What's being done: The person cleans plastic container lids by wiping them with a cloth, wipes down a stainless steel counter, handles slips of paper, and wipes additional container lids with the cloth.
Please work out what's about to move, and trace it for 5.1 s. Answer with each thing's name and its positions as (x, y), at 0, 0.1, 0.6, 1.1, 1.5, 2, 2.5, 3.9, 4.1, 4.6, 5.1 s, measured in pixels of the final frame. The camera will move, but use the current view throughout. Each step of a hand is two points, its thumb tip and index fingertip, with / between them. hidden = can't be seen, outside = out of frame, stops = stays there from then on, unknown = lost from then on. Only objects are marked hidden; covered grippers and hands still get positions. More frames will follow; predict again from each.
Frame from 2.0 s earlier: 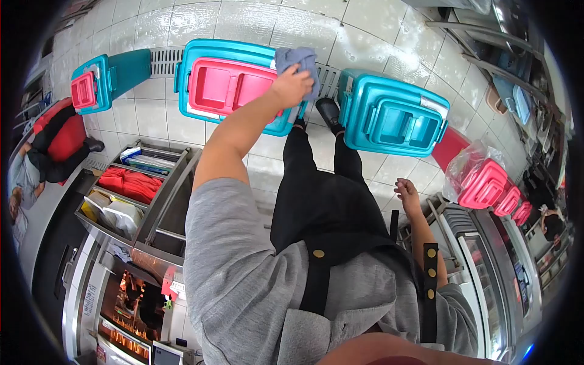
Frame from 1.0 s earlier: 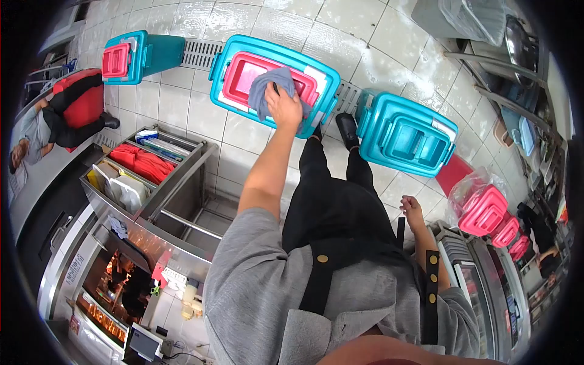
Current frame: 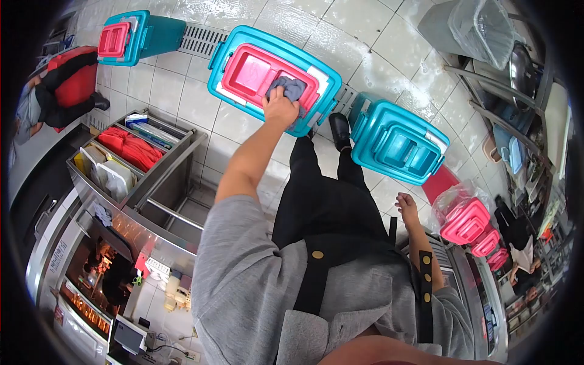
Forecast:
blue-gray cleaning cloth: (288, 88) (288, 88) (184, 78) (257, 64) (253, 71) (242, 70) (298, 87) (211, 68) (254, 54) (249, 78) (283, 84)
left hand: (294, 103)/(284, 97) (292, 102)/(283, 97) (211, 72)/(206, 67) (254, 83)/(260, 77) (242, 86)/(241, 85) (218, 67)/(226, 59) (289, 105)/(287, 101) (226, 78)/(231, 61) (245, 83)/(247, 70) (258, 94)/(255, 84) (295, 88)/(289, 80)
right hand: (399, 196)/(398, 193) (397, 196)/(396, 193) (391, 188)/(391, 185) (382, 186)/(383, 184) (380, 181)/(381, 178) (379, 192)/(380, 189) (382, 192)/(383, 189) (390, 188)/(391, 186) (394, 187)/(394, 185) (408, 189)/(408, 186) (406, 196)/(406, 193)

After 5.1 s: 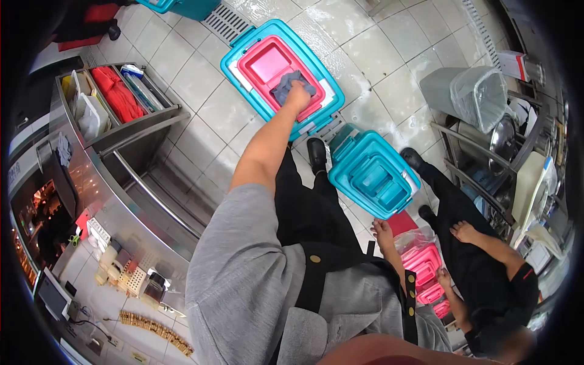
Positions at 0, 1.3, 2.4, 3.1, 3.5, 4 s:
blue-gray cleaning cloth: (291, 86) (278, 145) (218, 273) (137, 310) stops
left hand: (304, 91)/(301, 83) (288, 157)/(289, 143) (209, 281)/(199, 274) (93, 319)/(88, 331) unknown
right hand: (375, 221)/(374, 220) (333, 111)/(334, 108) (322, 169)/(322, 166) (297, 176)/(302, 173) (288, 173)/(294, 170) (299, 172)/(305, 168)

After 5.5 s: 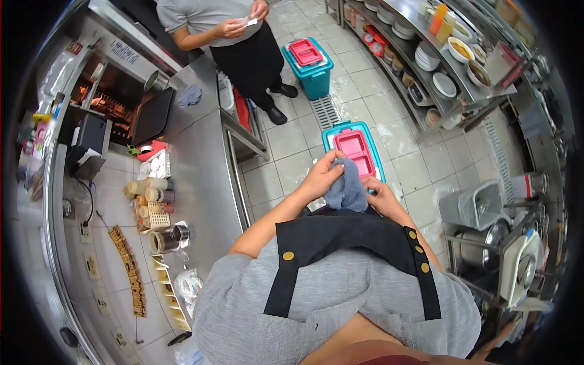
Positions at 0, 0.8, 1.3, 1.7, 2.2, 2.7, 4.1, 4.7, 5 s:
blue-gray cleaning cloth: (348, 187) (396, 179) (355, 161) (294, 163) (282, 158) (277, 145) hidden hidden (407, 241)
white paper slip: hidden (232, 34) (230, 55) (266, 68) (271, 113) (405, 99) hidden hidden hidden
left hand: (345, 168)/(347, 164) (260, 41)/(253, 58) (240, 44)/(239, 53) (267, 74)/(264, 65) (268, 113)/(273, 98) (120, 127)/(118, 122) (70, 164)/(68, 179) (67, 172)/(56, 176) (103, 147)/(78, 168)
right hand: (360, 196)/(357, 186) (419, 177)/(408, 176) (411, 180)/(401, 176) (355, 158)/(361, 144) (296, 123)/(293, 131) (403, 121)/(395, 120) (384, 163)/(375, 163) (388, 172)/(378, 171) (412, 179)/(400, 176)

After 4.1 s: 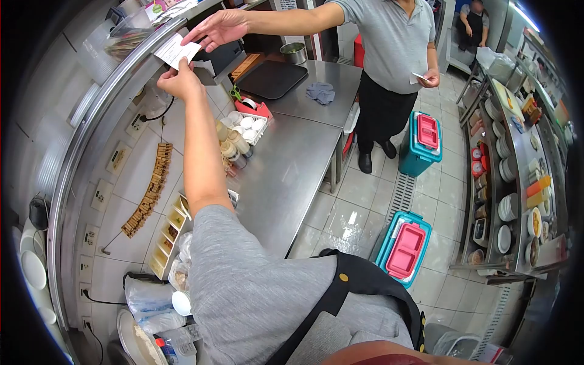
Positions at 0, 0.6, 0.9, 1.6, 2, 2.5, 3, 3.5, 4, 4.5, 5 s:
blue-gray cleaning cloth: hidden hidden (457, 362) (387, 286) (427, 281) (380, 234) (416, 219) (370, 278) (439, 246) (397, 300) (424, 244)
left hand: (185, 59)/(169, 70) (175, 64)/(159, 56) (246, 83)/(198, 75) (401, 280)/(398, 283) (421, 286)/(424, 284) (383, 235)/(388, 231) (415, 226)/(418, 223) (371, 279)/(369, 277) (446, 236)/(447, 234) (390, 299)/(389, 298) (428, 240)/(427, 232)
right hand: (441, 286)/(434, 281) (437, 294)/(431, 288) (447, 310)/(441, 302) (404, 324)/(399, 318) (364, 342)/(360, 342) (342, 345)/(338, 345) (353, 342)/(351, 342) (355, 347)/(353, 346) (353, 351)/(350, 351) (345, 350)/(341, 350) (345, 348)/(343, 348)

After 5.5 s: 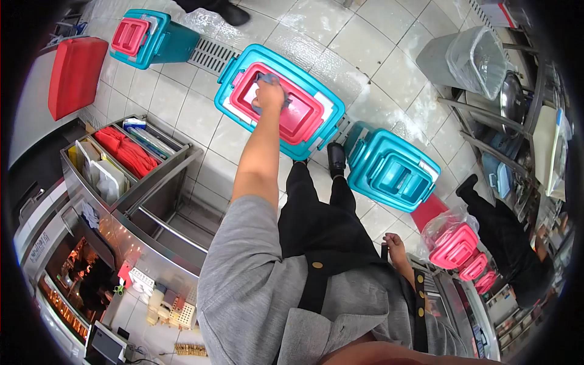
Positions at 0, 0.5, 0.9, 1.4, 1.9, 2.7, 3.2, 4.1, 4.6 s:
blue-gray cleaning cloth: (272, 91) (327, 206) (222, 259) (95, 250) (40, 170) (60, 66) (117, 19) (126, 12) (148, 5)
left hand: (275, 80)/(263, 83) (324, 220)/(327, 202) (211, 277)/(200, 260) (90, 255)/(87, 240) (37, 180)/(42, 169) (62, 55)/(67, 50) (115, 21)/(117, 19) (140, 17)/(144, 13) (139, 9)/(143, 6)
right hand: (387, 237)/(386, 235) (375, 229)/(382, 202) (269, 241)/(264, 237) (61, 215)/(74, 204) (33, 163)/(39, 134) (101, 38)/(110, 32) (140, 52)/(150, 51) (157, 60)/(166, 62) (166, 67)/(176, 69)

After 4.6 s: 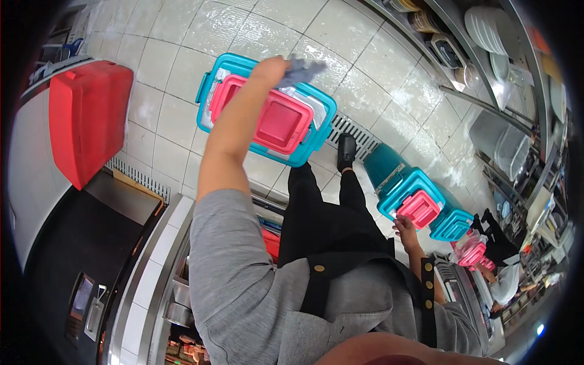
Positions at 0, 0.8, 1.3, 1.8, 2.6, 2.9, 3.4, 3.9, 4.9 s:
blue-gray cleaning cloth: (300, 72) (342, 112) (303, 200) (308, 152) (202, 119) (284, 160) (199, 156) (270, 162) (281, 114)
left hand: (281, 71)/(285, 67) (335, 130)/(339, 127) (303, 190)/(303, 184) (298, 176)/(302, 164) (221, 131)/(215, 128) (309, 173)/(304, 170) (216, 154)/(207, 152) (292, 168)/(284, 168) (294, 134)/(294, 127)
right hand: (396, 221)/(397, 217) (406, 225)/(405, 221) (417, 229)/(416, 224) (428, 221)/(428, 216) (413, 209)/(412, 204) (415, 212)/(415, 205) (426, 214)/(426, 208) (423, 214)/(424, 208) (414, 233)/(415, 228)

